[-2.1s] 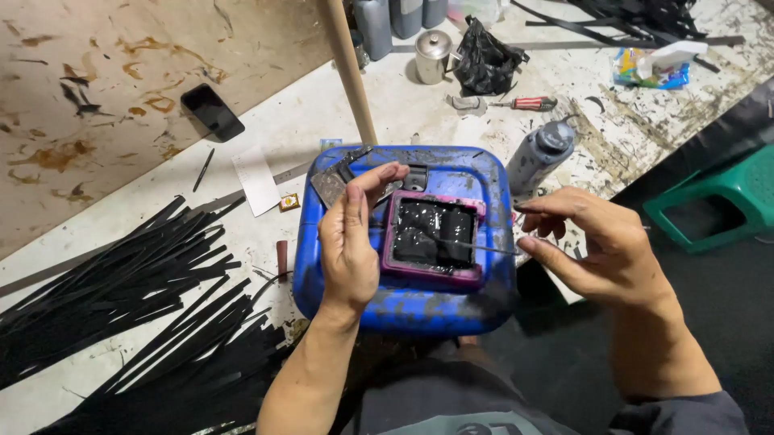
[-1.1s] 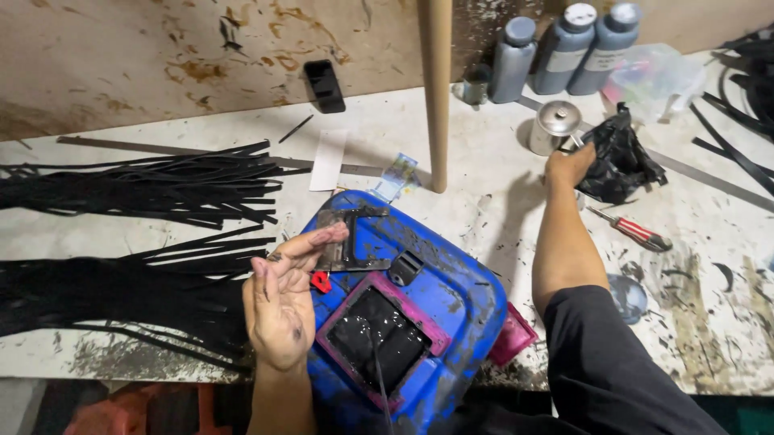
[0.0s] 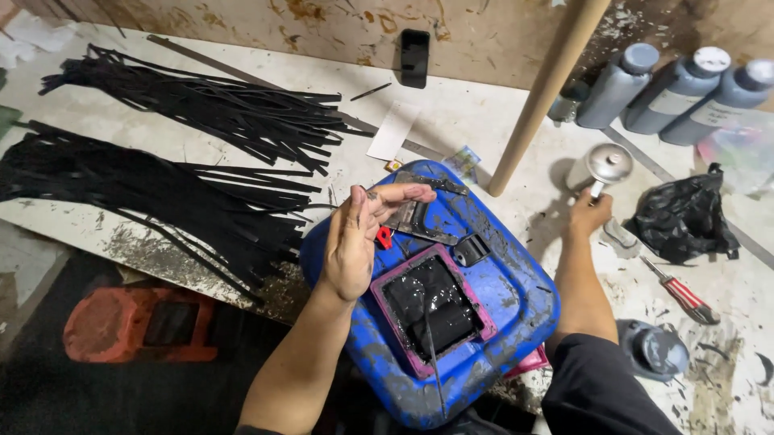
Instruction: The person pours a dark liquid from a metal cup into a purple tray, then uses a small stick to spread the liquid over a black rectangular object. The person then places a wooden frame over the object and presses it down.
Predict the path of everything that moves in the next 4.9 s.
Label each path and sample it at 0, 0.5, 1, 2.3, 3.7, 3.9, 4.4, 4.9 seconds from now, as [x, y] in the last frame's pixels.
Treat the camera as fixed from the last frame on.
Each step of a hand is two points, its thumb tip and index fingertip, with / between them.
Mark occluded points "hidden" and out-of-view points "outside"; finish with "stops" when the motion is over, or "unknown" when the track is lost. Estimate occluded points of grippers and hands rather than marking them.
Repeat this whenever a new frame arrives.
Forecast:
steel cup with handle: [597, 173] [595, 184] [626, 233] [501, 288] [477, 282] stops
round steel lid with knob: [610, 162] [618, 170] [650, 213] [389, 242] [367, 237] [367, 238] stops
left hand: [351, 189]/[423, 188] [375, 195]/[426, 195] [599, 234]/[610, 188] [349, 214]/[358, 219] [329, 203]/[343, 210] stops
right hand: [589, 188]/[596, 194] [599, 213]/[598, 216] [670, 298]/[656, 310] [518, 399]/[533, 417] [468, 388]/[486, 412] [466, 384]/[483, 411] [464, 385]/[483, 412] [460, 386]/[482, 412]

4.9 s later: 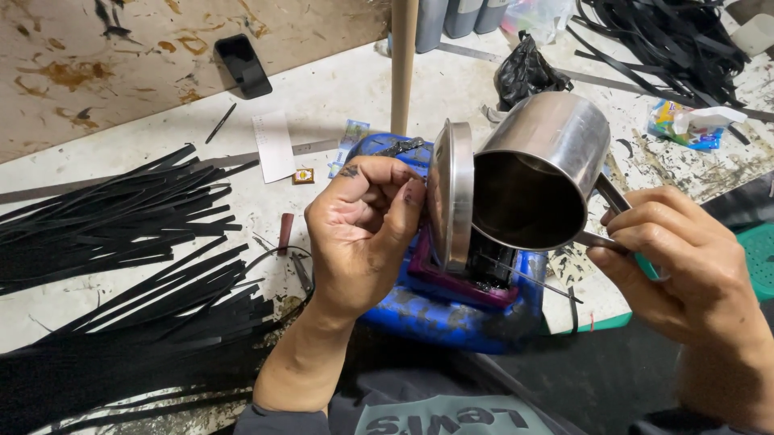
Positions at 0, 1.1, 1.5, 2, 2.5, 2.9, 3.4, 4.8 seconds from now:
steel cup with handle: [539, 170] [541, 175] [553, 179] [610, 188] [593, 185] [578, 185] [568, 183] [662, 160]
round steel lid with knob: [451, 197] [455, 204] [472, 203] [578, 191] [525, 204] [509, 209] [501, 213] [680, 171]
left hand: [413, 184]/[416, 185] [418, 191]/[421, 192] [432, 193]/[432, 192] [514, 179]/[497, 174] [474, 194]/[465, 185] [459, 201]/[453, 196] [456, 204]/[450, 197] [605, 161]/[566, 155]
right hand: [588, 252]/[619, 254] [590, 251]/[617, 256] [617, 226]/[631, 238] [615, 233]/[635, 245] [593, 245]/[614, 254] [583, 255]/[612, 259] [577, 257]/[607, 259] [626, 213]/[632, 217]

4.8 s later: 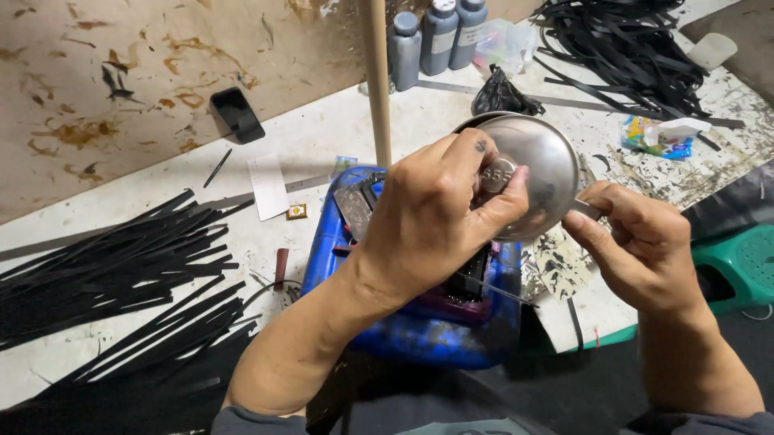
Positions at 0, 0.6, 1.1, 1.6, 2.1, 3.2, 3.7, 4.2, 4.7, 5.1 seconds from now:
steel cup with handle: [515, 169] [524, 128] [471, 146] [459, 166] [448, 165] stops
round steel lid with knob: [520, 176] [523, 109] [475, 127] [461, 156] [449, 161] stops
thin dark stirring stick: [496, 289] [496, 289] [496, 289] [496, 289] [496, 289] [435, 252] [449, 241] [455, 248] [458, 265] [431, 233]
left hand: [521, 174]/[487, 172] [536, 150]/[513, 99] [417, 169]/[438, 167] [398, 172]/[423, 167] [387, 177]/[414, 175] [372, 196]/[395, 192] stops
right hand: [567, 220]/[574, 223] [563, 155]/[558, 172] [487, 158]/[487, 171] [485, 171]/[485, 179] [517, 191]/[519, 185] [440, 254]/[444, 254] [450, 243]/[453, 239] [460, 245]/[460, 242] [457, 269]/[468, 278] [440, 230]/[439, 233]

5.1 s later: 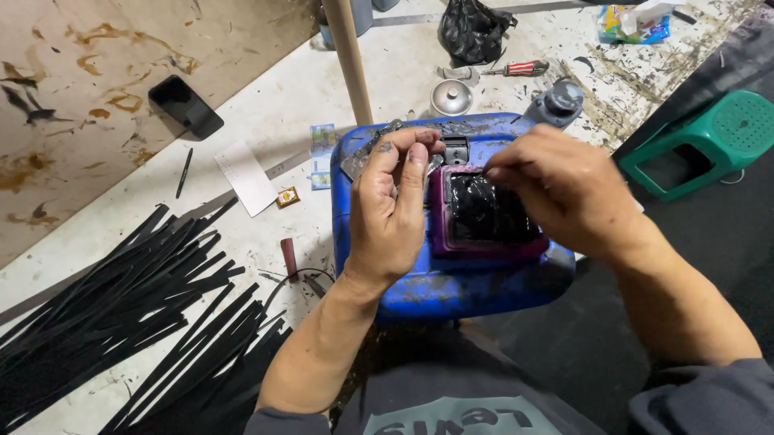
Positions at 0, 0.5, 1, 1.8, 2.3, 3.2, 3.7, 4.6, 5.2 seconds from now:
thin dark stirring stick: [490, 176] [512, 208] [508, 185] [506, 217] [496, 189] [498, 196] [485, 176] [484, 211] [503, 232]
right hand: [497, 170]/[496, 174] [514, 203]/[515, 207] [529, 184]/[512, 185] [513, 213]/[512, 217] [516, 183]/[495, 190] [508, 196]/[502, 200] [494, 175]/[486, 176] [502, 208]/[498, 215] [524, 238]/[512, 238]

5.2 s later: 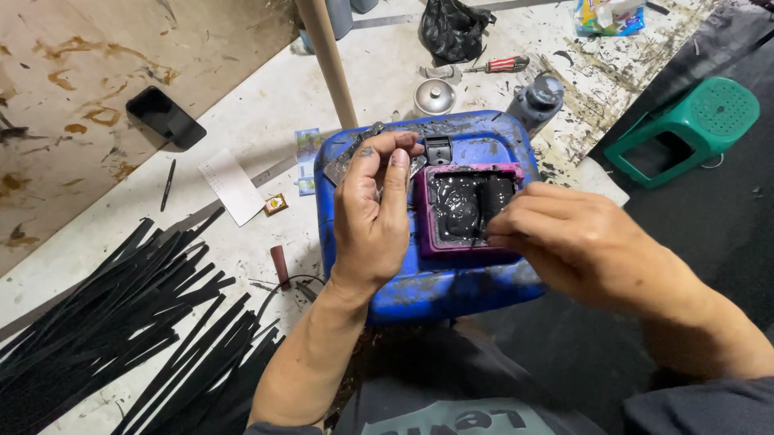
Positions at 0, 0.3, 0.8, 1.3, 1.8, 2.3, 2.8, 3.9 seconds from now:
thin dark stirring stick: [485, 233] [499, 248] [485, 240] [478, 201] [490, 182] [485, 220] [462, 207] [459, 190]
right hand: [506, 238]/[495, 239] [519, 256]/[505, 256] [483, 245]/[486, 240] [480, 203]/[481, 202] [494, 188]/[496, 183] [503, 214]/[494, 223] [481, 210]/[471, 220] [471, 192]/[459, 192]

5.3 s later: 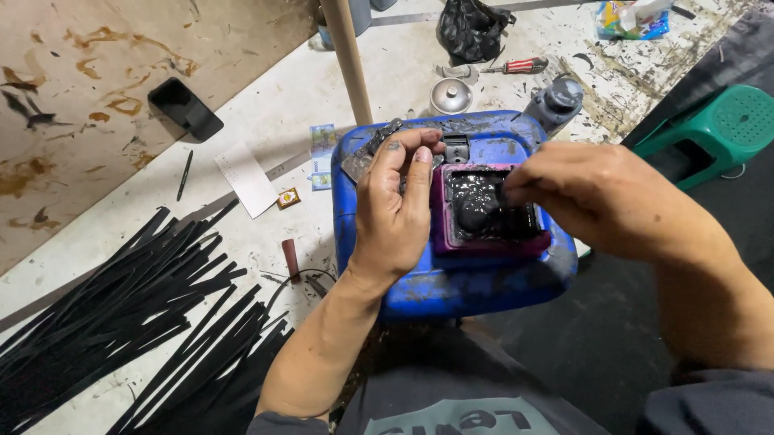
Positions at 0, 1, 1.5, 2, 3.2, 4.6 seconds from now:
thin dark stirring stick: [507, 191] [500, 223] [512, 178] [517, 229] [504, 219] [519, 176]
right hand: [526, 189]/[516, 201] [514, 222]/[504, 231] [528, 177]/[517, 176] [535, 233]/[527, 236] [495, 231]/[499, 221] [519, 188]/[515, 183]

